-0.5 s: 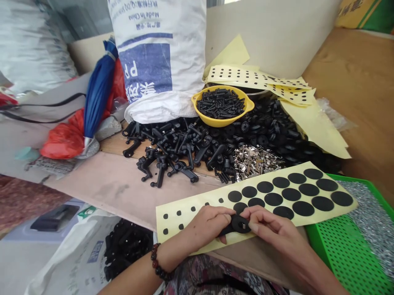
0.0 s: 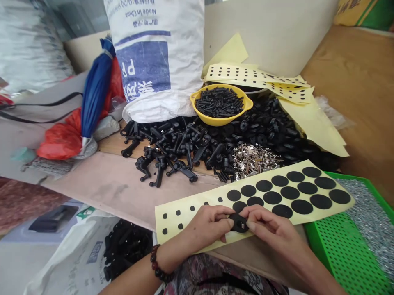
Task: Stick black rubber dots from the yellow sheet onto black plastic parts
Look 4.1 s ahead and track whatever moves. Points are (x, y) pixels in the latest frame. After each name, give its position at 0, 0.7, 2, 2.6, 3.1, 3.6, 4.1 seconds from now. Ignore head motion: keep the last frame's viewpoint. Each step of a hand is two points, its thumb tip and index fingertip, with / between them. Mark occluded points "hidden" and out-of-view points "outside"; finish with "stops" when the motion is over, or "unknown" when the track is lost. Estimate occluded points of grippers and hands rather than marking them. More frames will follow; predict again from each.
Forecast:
black plastic crank part: (230, 222) (233, 226) (153, 239) hidden hidden hidden hidden
black rubber ring dot: (240, 223) (240, 228) (161, 237) hidden hidden hidden hidden
left hand: (235, 225)/(239, 220) (238, 225)/(240, 223) (161, 239)/(163, 235) (248, 238)/(245, 231) (245, 241)/(243, 233) (245, 239)/(244, 230) (243, 241)/(244, 229)
right hand: (246, 221)/(253, 231) (245, 225)/(249, 235) (242, 234)/(232, 229) (258, 226)/(252, 225) (255, 224)/(254, 233) stops

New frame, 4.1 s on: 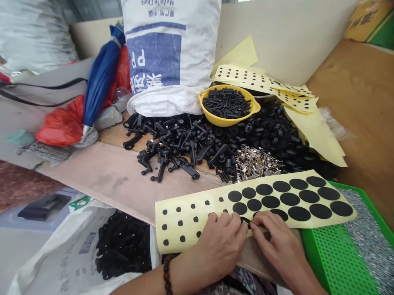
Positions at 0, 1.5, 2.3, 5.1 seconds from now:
black plastic crank part: (187, 168) (187, 168) (187, 168) (221, 206)
left hand: (242, 240)/(243, 228) (244, 243)/(243, 237) (235, 239)/(240, 233) (220, 217)/(227, 199)
right hand: (256, 224)/(255, 231) (258, 233)/(256, 237) (253, 229)/(252, 236) unknown

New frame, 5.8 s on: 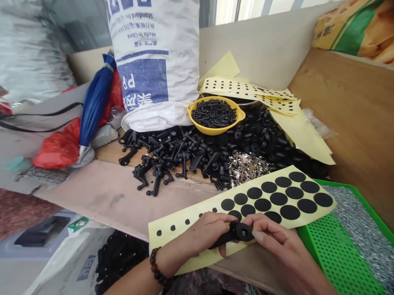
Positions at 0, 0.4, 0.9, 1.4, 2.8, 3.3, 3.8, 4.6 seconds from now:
black rubber ring dot: (244, 232) (245, 234) (246, 243) (244, 235) (244, 237) (243, 236) (241, 236) (231, 245)
left hand: (230, 229)/(245, 242) (229, 229)/(242, 235) (232, 224)/(243, 237) (233, 225)/(237, 244) (239, 230)/(244, 245) (238, 235)/(244, 238) (235, 236)/(239, 234) (232, 242)/(232, 239)
right hand: (252, 229)/(258, 243) (255, 233)/(261, 247) (256, 240)/(262, 253) (253, 233)/(258, 246) (250, 234)/(256, 247) (246, 233)/(253, 245) (251, 235)/(246, 242) (238, 243)/(225, 236)

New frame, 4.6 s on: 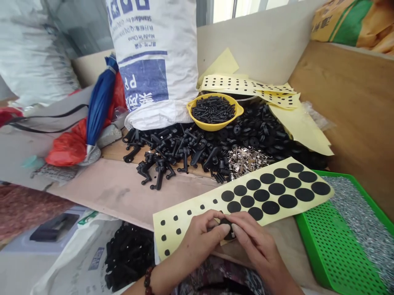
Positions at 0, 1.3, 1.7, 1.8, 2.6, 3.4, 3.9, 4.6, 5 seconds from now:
yellow sheet of black rubber dots: (247, 202) (250, 205) (251, 210) (248, 212) (251, 214) (252, 219) (249, 216) (246, 214) (246, 214)
black plastic crank part: (160, 176) (160, 176) (160, 176) (160, 176) (160, 176) (160, 176) (157, 175) (218, 213) (221, 224)
black rubber ring dot: (234, 207) (234, 207) (234, 207) (234, 207) (234, 207) (226, 221) (232, 220) (240, 218) (235, 221)
left hand: (230, 227)/(230, 225) (148, 232)/(153, 222) (213, 244)/(216, 235) (209, 239)/(213, 230) (222, 226)/(225, 221) (221, 234)/(222, 228) (163, 182)/(163, 171) (220, 222)/(222, 209) (222, 216)/(233, 215)
right hand: (236, 228)/(223, 222) (242, 212)/(237, 207) (238, 216)/(236, 214) (235, 218)/(232, 216) (237, 218)/(231, 212) (234, 226)/(232, 230) unknown

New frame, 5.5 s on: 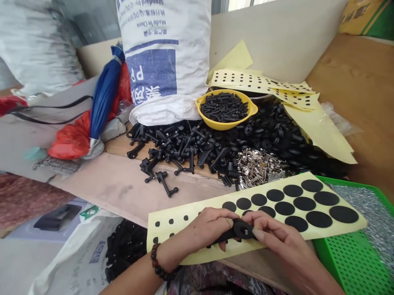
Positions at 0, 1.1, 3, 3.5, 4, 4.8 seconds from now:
left hand: (233, 224)/(244, 225) (239, 234)/(243, 228) (130, 252)/(136, 240) (208, 243)/(211, 229) (227, 235)/(224, 223) (229, 228)/(226, 215)

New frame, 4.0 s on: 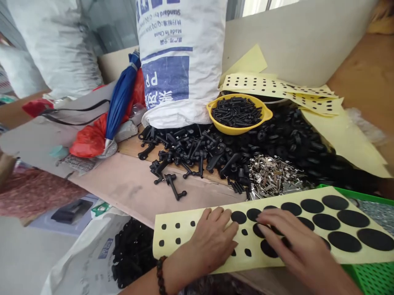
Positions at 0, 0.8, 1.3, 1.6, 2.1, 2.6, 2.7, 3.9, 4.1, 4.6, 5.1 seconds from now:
yellow sheet of black rubber dots: (266, 229) (267, 228) (267, 226) (264, 225) (254, 230) (262, 225) stops
black plastic crank part: (174, 187) (174, 187) (174, 187) (174, 187) (174, 187) (183, 184) (191, 188) (235, 219) (236, 221) stops
black rubber ring dot: (239, 217) (239, 215) (239, 215) (239, 216) (238, 221) (242, 226) (245, 222) (252, 226) (251, 226) (247, 225) (247, 226)
left hand: (237, 243)/(234, 230) (239, 236)/(236, 222) (239, 237)/(237, 222) (241, 239)/(236, 223) (218, 225)/(219, 216) (178, 196)/(184, 183) (181, 198)/(188, 187) (227, 226)/(241, 220) (230, 227)/(243, 223) (236, 219)/(246, 228) (236, 220)/(247, 228)
right hand: (259, 225)/(255, 224) (248, 218)/(242, 214) (248, 217)/(244, 216) (246, 218)/(246, 224) (247, 227)/(246, 230) (252, 227)/(251, 233) (255, 225)/(255, 232) (258, 224)/(266, 238) (257, 225)/(264, 238) (255, 225)/(262, 238) (253, 226)/(260, 238)

